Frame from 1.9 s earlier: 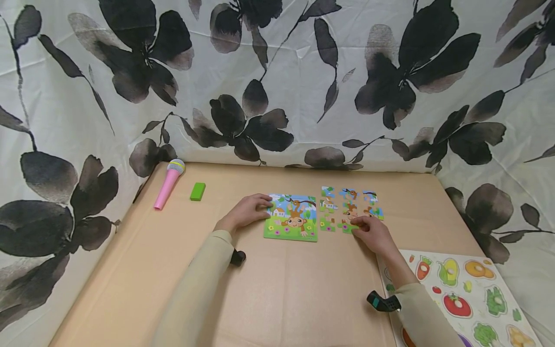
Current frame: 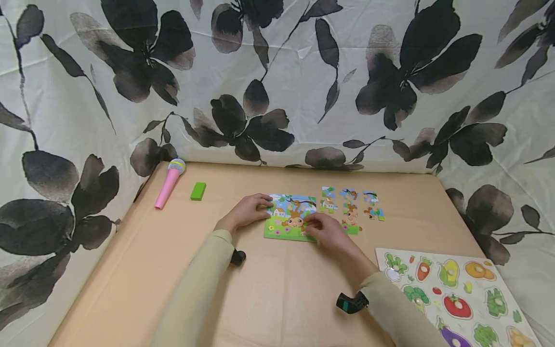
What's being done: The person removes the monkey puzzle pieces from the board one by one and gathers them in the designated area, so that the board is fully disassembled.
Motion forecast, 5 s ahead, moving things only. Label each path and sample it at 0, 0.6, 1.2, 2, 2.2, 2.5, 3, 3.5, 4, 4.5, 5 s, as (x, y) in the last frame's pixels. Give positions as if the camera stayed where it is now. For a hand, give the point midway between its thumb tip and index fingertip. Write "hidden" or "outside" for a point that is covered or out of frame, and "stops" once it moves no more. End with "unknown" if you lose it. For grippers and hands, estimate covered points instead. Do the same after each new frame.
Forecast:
green corner jigsaw piece: (305, 229) (305, 229) (307, 229) (307, 228) (307, 228) (307, 228) (306, 227) (304, 224) (318, 219) (362, 223) (379, 231)
right hand: (303, 227) (302, 226) (300, 230) (299, 230) (299, 230) (299, 229) (297, 227) (301, 220) (313, 218) (358, 222) (378, 229)

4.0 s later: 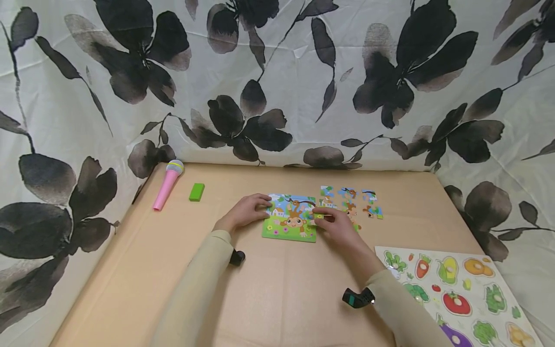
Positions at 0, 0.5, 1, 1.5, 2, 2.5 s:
green corner jigsaw piece: (317, 218) (360, 222) (378, 230) stops
right hand: (312, 217) (357, 221) (377, 228) stops

